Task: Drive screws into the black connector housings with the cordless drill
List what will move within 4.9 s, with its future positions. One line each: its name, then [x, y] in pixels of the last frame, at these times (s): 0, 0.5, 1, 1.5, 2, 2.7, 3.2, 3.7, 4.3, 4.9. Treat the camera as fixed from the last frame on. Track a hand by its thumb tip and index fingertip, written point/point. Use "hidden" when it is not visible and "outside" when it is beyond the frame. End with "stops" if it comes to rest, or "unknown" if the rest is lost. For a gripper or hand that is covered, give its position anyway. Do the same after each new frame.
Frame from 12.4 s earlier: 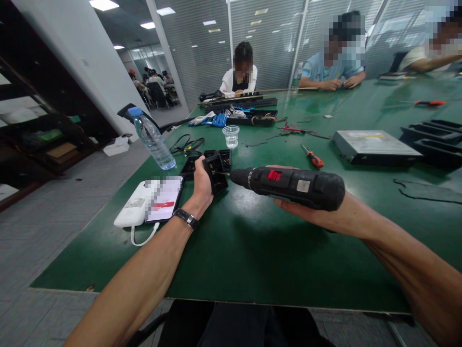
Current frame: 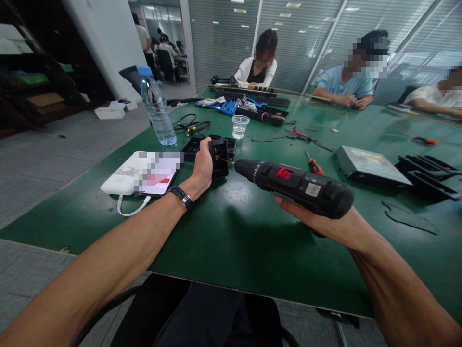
right hand: [276, 202]/[271, 179] [276, 203]/[272, 180] [276, 203]/[271, 177] [276, 202]/[271, 179] [276, 202]/[271, 178] [274, 202]/[270, 170] stops

